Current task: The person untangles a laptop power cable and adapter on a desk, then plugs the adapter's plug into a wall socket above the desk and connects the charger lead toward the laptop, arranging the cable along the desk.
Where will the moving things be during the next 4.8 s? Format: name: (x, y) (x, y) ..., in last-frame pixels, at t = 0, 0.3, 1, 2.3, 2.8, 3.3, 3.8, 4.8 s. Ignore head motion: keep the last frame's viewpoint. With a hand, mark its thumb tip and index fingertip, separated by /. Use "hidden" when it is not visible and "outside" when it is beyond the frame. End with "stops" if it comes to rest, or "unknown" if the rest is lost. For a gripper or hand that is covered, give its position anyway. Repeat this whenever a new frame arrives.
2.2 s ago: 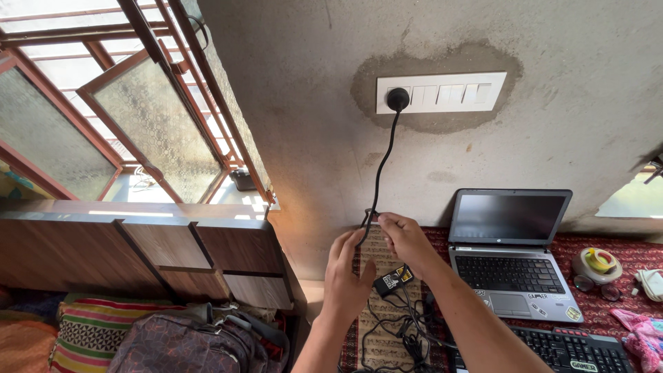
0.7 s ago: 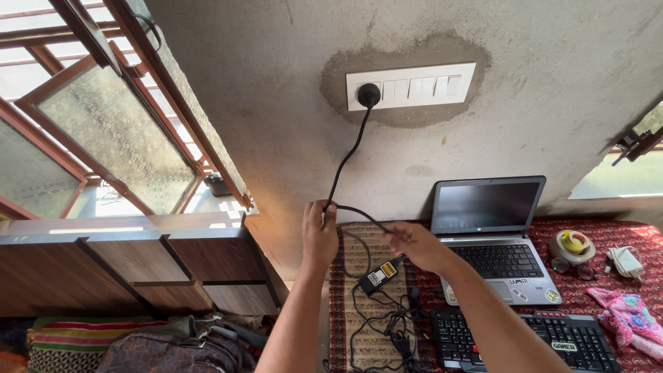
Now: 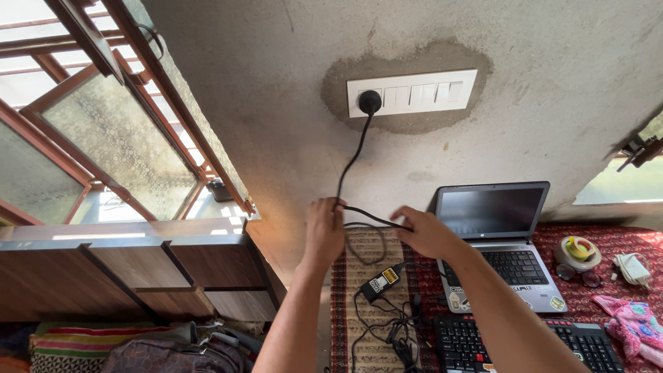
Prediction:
black power cable: (350, 208) (358, 211) (354, 191) (369, 181) (350, 182) (338, 184) (330, 190) (331, 222)
black power adapter brick with stickers: (380, 283) (380, 283) (380, 283) (380, 283) (380, 283) (380, 283) (365, 266) (362, 262)
left hand: (341, 207)/(345, 204) (347, 215)/(348, 201) (341, 204)/(337, 199) (361, 190)/(354, 184) (349, 206)/(348, 202) (323, 220)/(333, 220) (317, 237)/(328, 232) (325, 270)/(329, 275)
right hand: (392, 230)/(393, 222) (409, 214)/(410, 213) (399, 200)/(397, 201) (401, 190)/(401, 188) (378, 185)/(374, 178) (387, 252)/(397, 245) (354, 271)/(375, 262) (369, 276)/(365, 277)

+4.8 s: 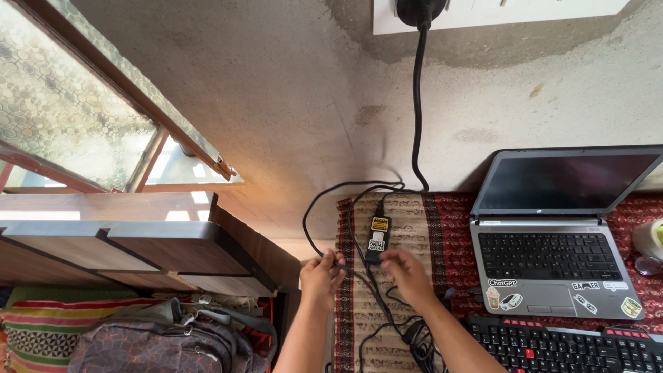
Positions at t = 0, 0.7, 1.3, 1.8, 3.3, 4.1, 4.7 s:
black power cable: (337, 186) (345, 167) (363, 172) (372, 153) (373, 173) (380, 198) (379, 197)
black power adapter brick with stickers: (377, 241) (370, 239) (380, 238) (381, 244) (382, 245) (381, 243) (375, 255)
left hand: (328, 251)/(334, 256) (360, 275)/(341, 261) (384, 258)/(361, 245) (374, 268)/(372, 261) (352, 219)/(352, 194) (366, 221)/(361, 234) (382, 213)/(376, 222)
right hand: (386, 260)/(380, 258) (425, 256)/(410, 264) (436, 234)/(421, 236) (420, 223)/(406, 222) (380, 245)/(401, 223) (378, 244)/(395, 218) (381, 211)/(407, 178)

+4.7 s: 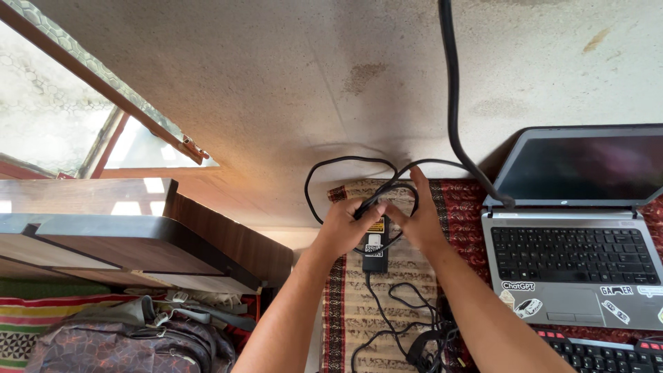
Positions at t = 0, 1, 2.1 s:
black power cable: (379, 191) (374, 160) (375, 177)
left hand: (382, 209)/(375, 219) (347, 199)/(326, 155) (384, 207)/(390, 215)
right hand: (381, 206)/(412, 166) (406, 193)/(402, 198) (432, 215)/(430, 225)

